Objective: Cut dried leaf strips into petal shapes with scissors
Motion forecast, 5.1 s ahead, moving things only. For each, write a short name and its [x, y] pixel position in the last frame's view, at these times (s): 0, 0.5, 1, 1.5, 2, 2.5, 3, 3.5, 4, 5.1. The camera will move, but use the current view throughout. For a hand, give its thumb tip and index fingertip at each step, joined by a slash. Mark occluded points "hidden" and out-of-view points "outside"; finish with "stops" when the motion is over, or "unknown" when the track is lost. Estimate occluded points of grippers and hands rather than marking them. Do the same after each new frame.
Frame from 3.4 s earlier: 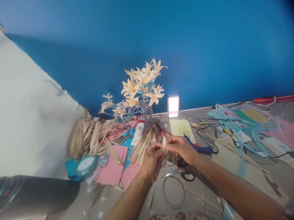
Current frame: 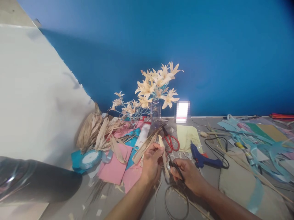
black-handled scissors: [174, 166] [173, 166] [173, 167] [174, 167] [175, 169] [184, 161] [194, 151] [175, 176] [175, 169] [176, 170]
dried leaf strip with pointed tip: [162, 147] [162, 148] [162, 149] [163, 149] [164, 151] [166, 149] [170, 151] [162, 144] [163, 146] [160, 147]
left hand: [164, 148]/[160, 152] [162, 146]/[159, 150] [164, 147]/[160, 151] [164, 147]/[161, 151] [165, 149]/[162, 151] [165, 148]/[161, 149] [167, 150]/[163, 152] [156, 143]/[154, 146] [160, 145]/[158, 149] [160, 145]/[158, 148]
right hand: [168, 169]/[176, 176] [167, 171]/[176, 177] [167, 172]/[177, 179] [167, 172]/[176, 179] [169, 173]/[176, 180] [178, 164]/[174, 163] [184, 152]/[186, 151] [172, 186]/[182, 185] [171, 174]/[176, 178] [172, 177]/[180, 182]

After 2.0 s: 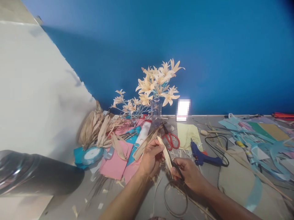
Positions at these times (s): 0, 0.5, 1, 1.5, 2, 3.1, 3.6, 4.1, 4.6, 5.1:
black-handled scissors: [175, 165] [184, 158] [194, 149] [174, 172] [175, 165] [176, 166] [176, 167] [177, 169] [179, 162] [188, 158]
dried leaf strip with pointed tip: [164, 149] [166, 146] [170, 149] [163, 142] [163, 143] [160, 144] [160, 144] [159, 145] [163, 144] [176, 158]
left hand: [165, 146]/[162, 148] [165, 145]/[161, 146] [167, 147]/[163, 149] [156, 140]/[154, 143] [160, 142]/[158, 146] [160, 143]/[158, 145] [160, 143]/[159, 146] [160, 143]/[160, 145] [164, 144]/[160, 147] [177, 156]/[173, 157]
right hand: [168, 169]/[176, 176] [178, 161]/[174, 160] [183, 150]/[186, 149] [172, 182]/[181, 181] [170, 171]/[176, 174] [172, 173]/[180, 179] [171, 174]/[182, 181] [171, 173]/[182, 185] [175, 165]/[177, 174] [180, 161]/[182, 157]

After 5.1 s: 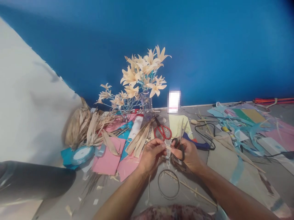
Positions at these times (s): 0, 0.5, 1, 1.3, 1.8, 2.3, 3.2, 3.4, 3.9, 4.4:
black-handled scissors: [178, 147] [178, 140] [167, 153] [166, 153] [167, 153] [167, 154] [169, 154] [169, 153] [178, 146] [180, 144]
dried leaf strip with pointed tip: [167, 148] [165, 141] [157, 136] [158, 136] [158, 136] [158, 136] [159, 138] [159, 138] [167, 145] [169, 147]
left hand: [167, 146]/[164, 147] [167, 145]/[163, 148] [160, 139]/[157, 143] [159, 140]/[157, 144] [159, 140]/[157, 144] [161, 141]/[157, 144] [160, 142]/[157, 144] [160, 142]/[157, 144] [161, 148]/[165, 149] [169, 148]/[166, 149]
right hand: [171, 150]/[173, 146] [173, 143]/[173, 148] [162, 157]/[169, 164] [162, 159]/[170, 165] [162, 159]/[170, 165] [162, 159]/[169, 166] [171, 155]/[170, 168] [171, 155]/[168, 166] [169, 151]/[171, 147] [171, 150]/[173, 144]

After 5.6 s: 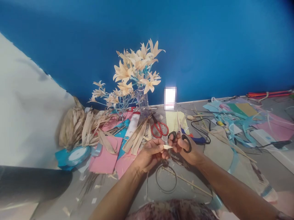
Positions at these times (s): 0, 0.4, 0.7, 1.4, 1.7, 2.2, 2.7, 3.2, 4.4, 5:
black-handled scissors: [180, 137] [179, 140] [180, 134] [174, 143] [167, 150] [166, 151] [170, 154] [170, 153] [169, 153] [176, 140]
dried leaf strip with pointed tip: [167, 147] [169, 150] [168, 147] [164, 143] [156, 138] [155, 137] [154, 142] [153, 139] [152, 139] [165, 143]
left hand: [165, 147]/[165, 149] [169, 151]/[166, 153] [166, 147]/[163, 149] [165, 145]/[163, 147] [157, 141]/[156, 142] [157, 140]/[155, 141] [157, 145]/[155, 146] [156, 141]/[152, 141] [156, 141]/[152, 141] [166, 145]/[162, 146]
right hand: [178, 142]/[173, 142] [172, 150]/[172, 147] [178, 137]/[172, 138] [164, 149]/[169, 145] [165, 156]/[169, 160] [164, 158]/[170, 163] [170, 165]/[175, 167] [167, 163]/[174, 163] [167, 162]/[177, 166] [166, 148]/[168, 142]

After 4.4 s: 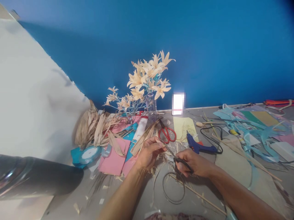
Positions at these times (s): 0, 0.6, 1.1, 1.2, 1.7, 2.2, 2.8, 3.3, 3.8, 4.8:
black-handled scissors: [177, 159] [185, 147] [186, 145] [186, 145] [187, 139] [190, 136] [184, 141] [182, 142] [183, 142] [180, 138]
dried leaf strip with pointed tip: [161, 143] [173, 148] [175, 148] [174, 149] [167, 120] hidden hidden hidden hidden hidden
curved dried leaf strip: [169, 155] [169, 155] [169, 155] [169, 155] [169, 155] [169, 155] [169, 155] [168, 147] [168, 146] [167, 141]
left hand: [164, 145]/[160, 146] [175, 150]/[171, 152] [168, 142]/[170, 148] [171, 143]/[172, 150] [168, 120]/[166, 122] [161, 127]/[162, 129] [158, 158]/[162, 160] [161, 148]/[161, 151] [159, 148]/[162, 149] [159, 142]/[163, 147]
right hand: [175, 168]/[186, 174] [174, 154]/[176, 148] [179, 150]/[179, 150] [177, 151]/[179, 152] [181, 147]/[181, 146] [182, 143]/[184, 144] [176, 149]/[179, 148] [175, 150]/[178, 148] [175, 149]/[178, 147] [173, 147]/[175, 141]

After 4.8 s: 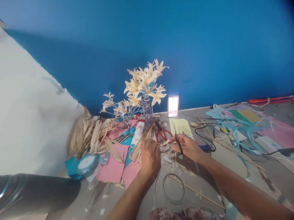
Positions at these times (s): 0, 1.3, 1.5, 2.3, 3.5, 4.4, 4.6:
black-handled scissors: [177, 140] [181, 137] [176, 142] [176, 145] [176, 149] stops
curved dried leaf strip: [165, 144] [163, 149] [168, 152] [171, 149] [169, 160] [170, 156] [168, 159]
left hand: [158, 145]/[161, 149] [154, 144]/[157, 147] [168, 153]/[164, 154] [168, 151]/[164, 156] [169, 157]/[167, 163] [168, 154]/[164, 160] [170, 154]/[165, 161]
right hand: [171, 149]/[172, 143] [173, 143]/[175, 141] [170, 150]/[172, 147] [169, 154]/[170, 148] [172, 159]/[171, 155] [175, 153]/[171, 154] [170, 157]/[170, 154]

